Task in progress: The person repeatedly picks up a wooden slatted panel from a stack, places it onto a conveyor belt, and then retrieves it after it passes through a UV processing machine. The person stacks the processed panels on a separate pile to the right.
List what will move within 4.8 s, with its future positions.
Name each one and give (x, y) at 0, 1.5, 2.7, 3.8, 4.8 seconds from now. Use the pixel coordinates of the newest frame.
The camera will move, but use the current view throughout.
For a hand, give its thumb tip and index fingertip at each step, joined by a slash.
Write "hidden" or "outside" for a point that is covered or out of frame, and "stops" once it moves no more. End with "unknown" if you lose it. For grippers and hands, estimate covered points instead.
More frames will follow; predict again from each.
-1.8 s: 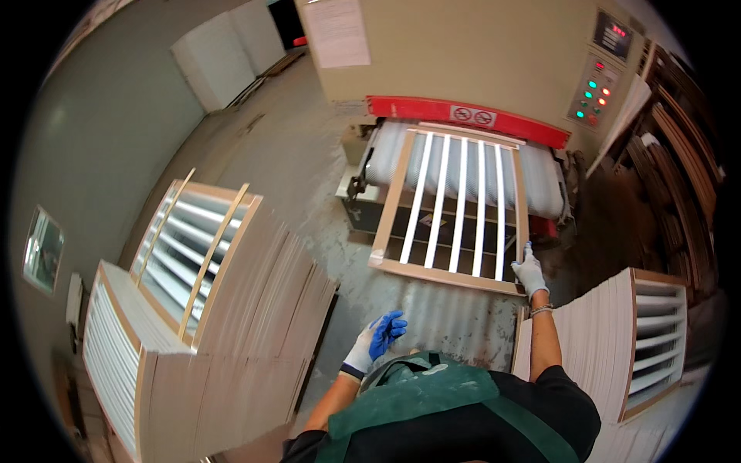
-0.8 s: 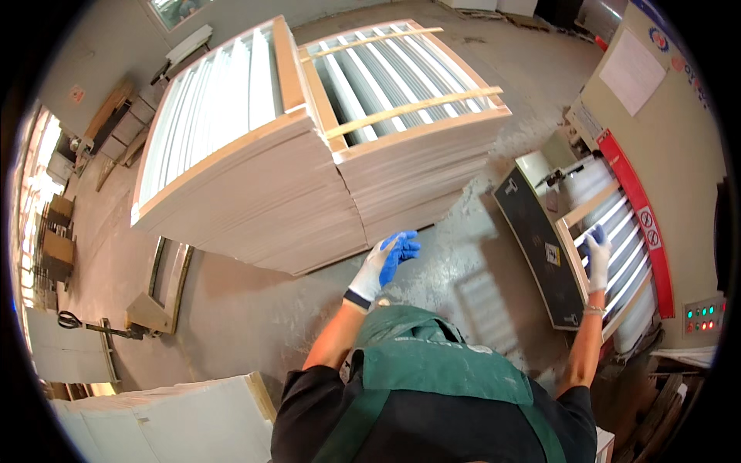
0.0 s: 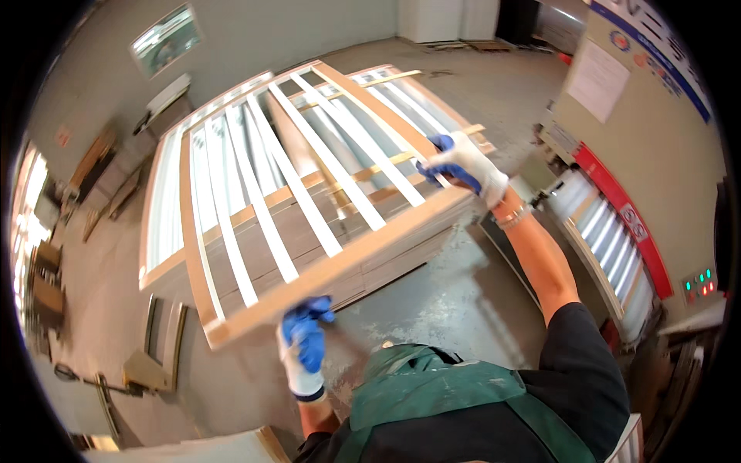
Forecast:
wooden slatted panel: (307, 185) (621, 317) (603, 273) (623, 241) (623, 241)
wooden slatted panel: (203, 179) (203, 179) (203, 179) (177, 189) (509, 257)
left hand: (298, 327)/(302, 282) (531, 324)/(532, 334) (485, 323)/(492, 328) (362, 316)/(373, 297) (342, 323)/(370, 323)
right hand: (423, 164)/(424, 161) (581, 387)/(589, 380) (596, 351)/(611, 342) (286, 162)/(302, 160) (531, 392)/(547, 373)

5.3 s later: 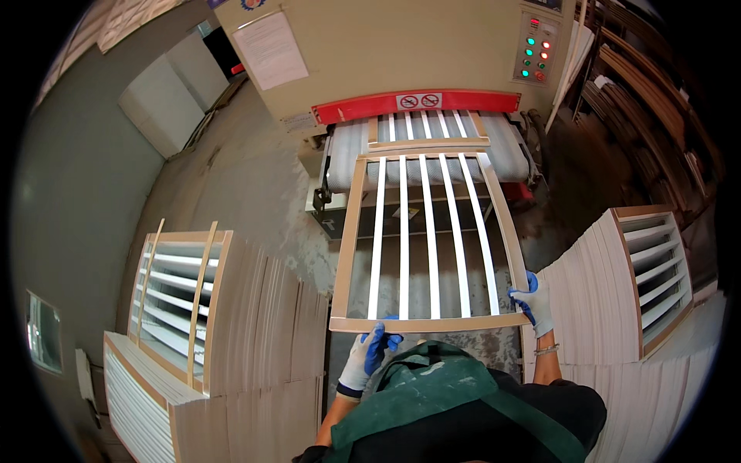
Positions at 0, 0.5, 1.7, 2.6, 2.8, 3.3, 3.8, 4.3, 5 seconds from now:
wooden slatted panel: (428, 235) (431, 208) (414, 171) (338, 202) stops
wooden slatted panel: (137, 405) (137, 405) (137, 405) (142, 437) (156, 417) (211, 336) (313, 373) (344, 338) (376, 262)
left hand: (378, 324)/(397, 324) (385, 292)/(401, 294) (364, 337)/(378, 329) (269, 435)/(268, 419) outside/(235, 450) (267, 441)/(271, 418) (275, 444)/(294, 434) (293, 411)/(316, 408) (313, 384)/(335, 378)
right hand: (512, 292)/(515, 275) (504, 262)/(514, 240) (487, 210)/(491, 192) (159, 390)/(165, 381) (176, 357)/(180, 348) (345, 295)/(338, 269) (454, 416)/(475, 389) (461, 396)/(480, 375) (477, 328)/(501, 294)

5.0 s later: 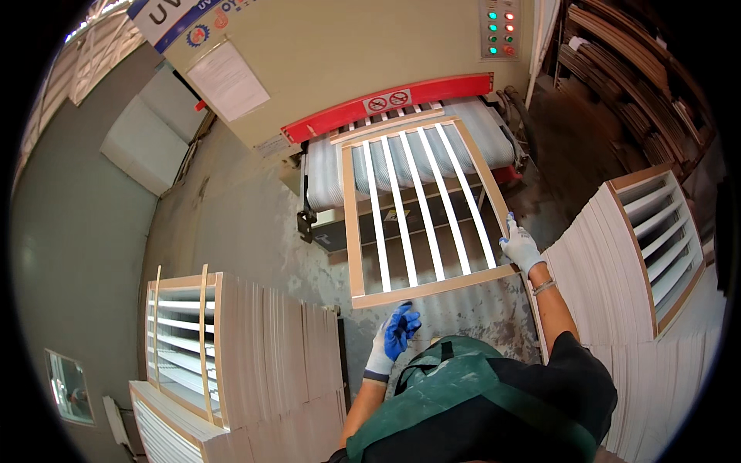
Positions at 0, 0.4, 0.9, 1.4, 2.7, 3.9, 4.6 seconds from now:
wooden slatted panel: (423, 206) (417, 193) (421, 166) (397, 142) (397, 142) (397, 142) hidden
left hand: (394, 313)/(409, 306) (388, 341)/(401, 335) (378, 352)/(391, 342) (343, 396)/(353, 382) (295, 432)/(306, 410) (388, 309)/(406, 312) (383, 344)/(397, 338)
right hand: (503, 240)/(512, 212) (496, 224)/(505, 198) (499, 194)/(503, 169) (254, 318)/(253, 307) (409, 309)/(408, 296) (503, 258)/(512, 223) (488, 226)/(493, 198)

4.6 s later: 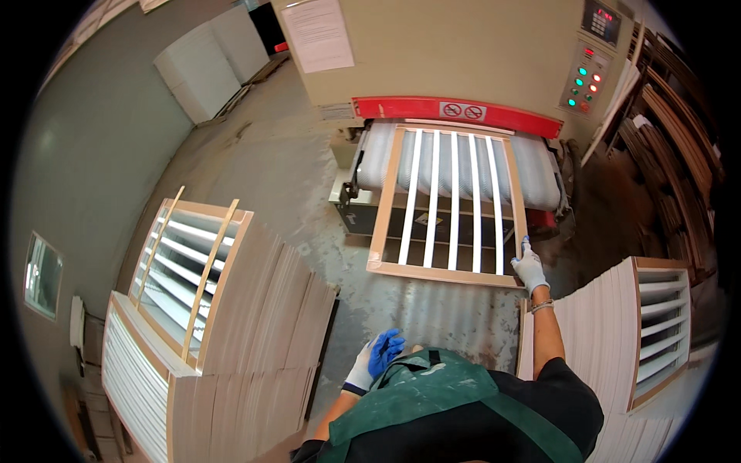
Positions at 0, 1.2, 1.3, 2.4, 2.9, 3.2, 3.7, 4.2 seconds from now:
wooden slatted panel: (137, 376) (141, 390) (142, 392) (411, 256) (468, 250) (469, 236) (472, 221) (468, 201)
left hand: (383, 334)/(398, 332) (287, 400)/(293, 386) (279, 408)/(283, 394) (354, 353)/(367, 342) (406, 331)/(421, 329) (413, 317)/(427, 315) (419, 298)/(432, 300) (397, 325)/(411, 326)
right hand: (515, 259)/(528, 236) (160, 366)/(167, 345) (164, 366)/(171, 352) (500, 316)/(506, 304) (529, 319)/(537, 312) (531, 301)/(552, 277) (533, 277)/(546, 254) (529, 258)/(541, 236)

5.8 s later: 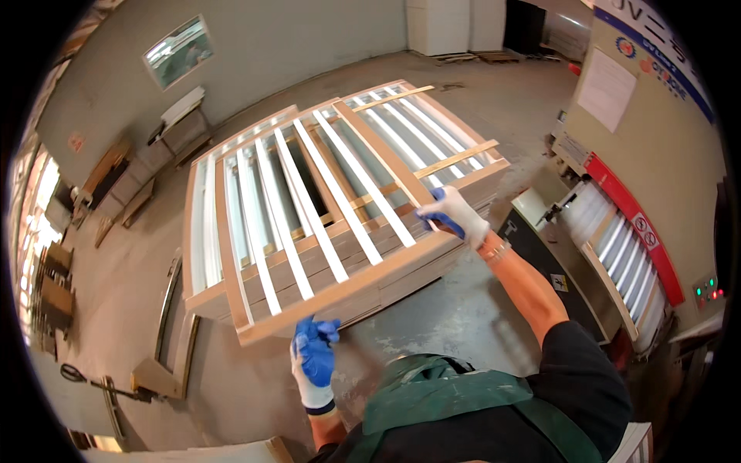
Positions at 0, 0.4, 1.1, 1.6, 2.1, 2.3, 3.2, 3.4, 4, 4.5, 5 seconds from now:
wooden slatted panel: (318, 208) (513, 227) (593, 313) (600, 306) (599, 292) (592, 286) (607, 265) (624, 253) stops
wooden slatted panel: (237, 203) (237, 203) (237, 203) (237, 203) (237, 203) (237, 203) (237, 203) (237, 203) (247, 203) (399, 222) (583, 283)
left hand: (303, 343)/(320, 312) (424, 317)/(438, 311) (519, 333)/(521, 344) (538, 325)/(538, 338) (543, 316)/(545, 327) (530, 318)/(534, 325) (456, 322)/(466, 323) (438, 324)/(448, 325) (372, 337)/(381, 328) (376, 345)/(383, 324) (498, 334)/(504, 332)
right hand: (423, 215)/(426, 212) (562, 315)/(567, 304) (576, 405)/(582, 401) (587, 388)/(606, 382) (598, 372)/(615, 364) (598, 366)/(615, 358) (619, 303)/(630, 295) (540, 228)/(535, 216) (336, 199)/(348, 189) (508, 247)/(510, 234) (583, 371)/(594, 366)

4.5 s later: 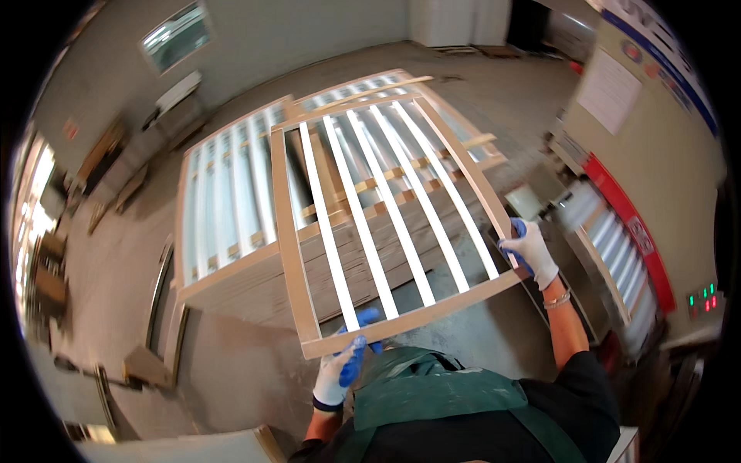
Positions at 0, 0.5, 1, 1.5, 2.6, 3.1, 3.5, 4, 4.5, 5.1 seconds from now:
wooden slatted panel: (388, 214) (567, 283) (590, 327) (598, 311) (590, 274) (620, 263) stops
wooden slatted panel: (232, 197) (232, 197) (232, 197) (232, 197) (232, 197) (232, 197) (244, 186) (333, 207) (543, 230) (584, 317)
left hand: (360, 338)/(368, 317) (485, 332)/(491, 329) (521, 343)/(521, 354) (536, 323)/(536, 334) (497, 332)/(503, 336) (429, 324)/(440, 324) (361, 319)/(373, 312) (302, 329)/(326, 313) (445, 312)/(457, 311) (502, 324)/(504, 337)
right hand: (499, 243)/(502, 231) (571, 373)/(582, 369) (570, 408)/(582, 410) (588, 385)/(604, 383) (604, 357)/(617, 349) (504, 219)/(503, 204) (316, 196)/(333, 190) (439, 205)/(446, 197) (569, 327)/(582, 315) (563, 398)/(571, 398)

